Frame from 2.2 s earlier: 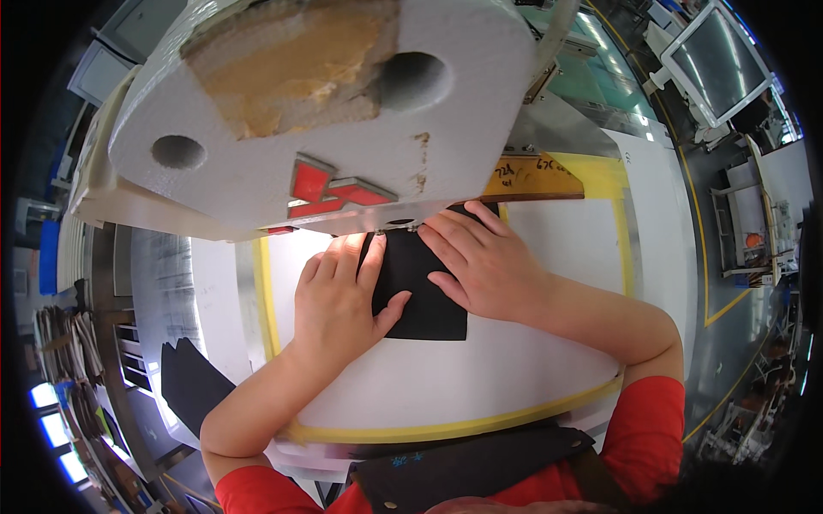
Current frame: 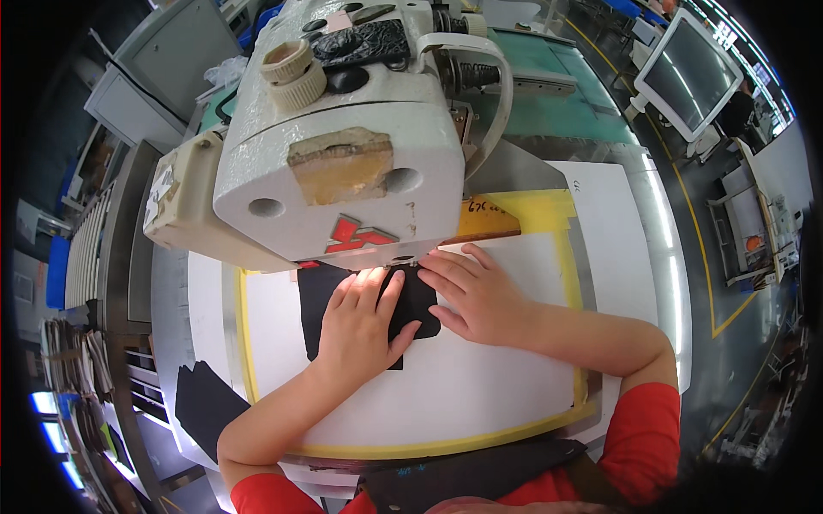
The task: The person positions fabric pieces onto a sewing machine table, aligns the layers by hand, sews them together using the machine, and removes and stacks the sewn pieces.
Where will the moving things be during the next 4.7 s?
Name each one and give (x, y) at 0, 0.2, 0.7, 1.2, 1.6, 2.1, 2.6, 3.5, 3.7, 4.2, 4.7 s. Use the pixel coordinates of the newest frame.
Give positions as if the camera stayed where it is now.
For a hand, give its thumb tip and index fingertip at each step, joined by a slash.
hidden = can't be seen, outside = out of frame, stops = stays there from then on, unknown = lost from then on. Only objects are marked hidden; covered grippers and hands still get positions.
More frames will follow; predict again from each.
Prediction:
black fabric panel: (366, 312) (366, 313) (358, 310) (344, 313) (437, 267) (431, 268) (433, 272) (438, 270) (439, 276) (441, 283) (587, 339)
bunch of black fabric pieces: hidden hidden hidden (281, 503) (281, 503) (273, 508) outside (150, 510) (230, 434) (347, 381) (370, 405)
left hand: (412, 324)/(397, 272) (410, 323)/(395, 272) (389, 352)/(394, 310) (178, 467)/(173, 464) (273, 490)/(269, 507) (273, 510)/(267, 509) outside outside (286, 469)/(256, 446) (426, 441)/(388, 389) (332, 389)/(297, 343)
right hand: (434, 312)/(424, 272) (434, 310)/(423, 276) (419, 379)/(398, 348) (403, 309)/(380, 298) (490, 268)/(483, 249) (485, 269)/(482, 249) (482, 270)/(478, 255) (478, 267)/(473, 252) (478, 271)/(468, 256) (469, 294)/(457, 281) (642, 302)/(645, 294)

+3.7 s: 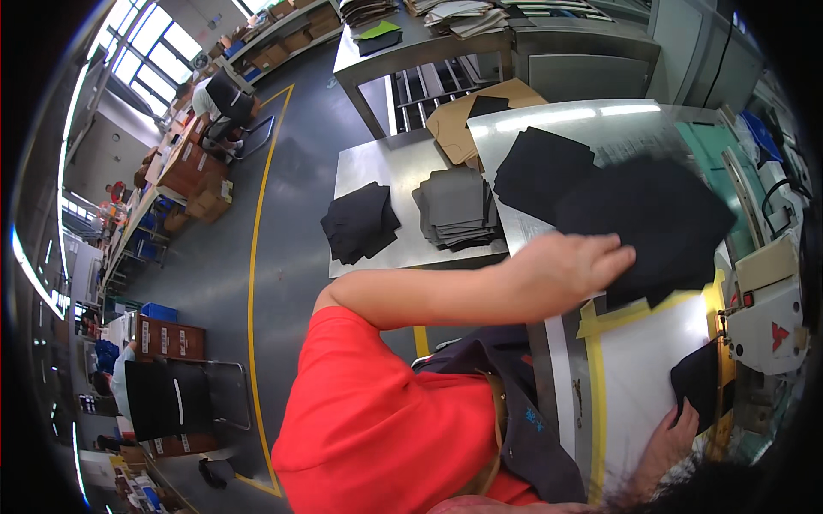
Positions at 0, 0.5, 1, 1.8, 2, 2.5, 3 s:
black fabric panel: (698, 383) (708, 388) (680, 492) outside outside hidden hidden
bunch of black fabric pieces: (643, 229) (634, 323) (600, 342) (582, 338) (611, 350) (596, 403) (581, 405)
left hand: (583, 274)/(623, 251) (594, 401)/(631, 360) (614, 306)/(647, 272) (604, 301)/(622, 286) (627, 307)/(629, 295) (569, 356)/(578, 338) (558, 192)/(548, 179)
right hand: (678, 408)/(687, 398) (671, 406)/(684, 395) outside outside outside (623, 401)/(650, 385) (652, 384)/(650, 376)

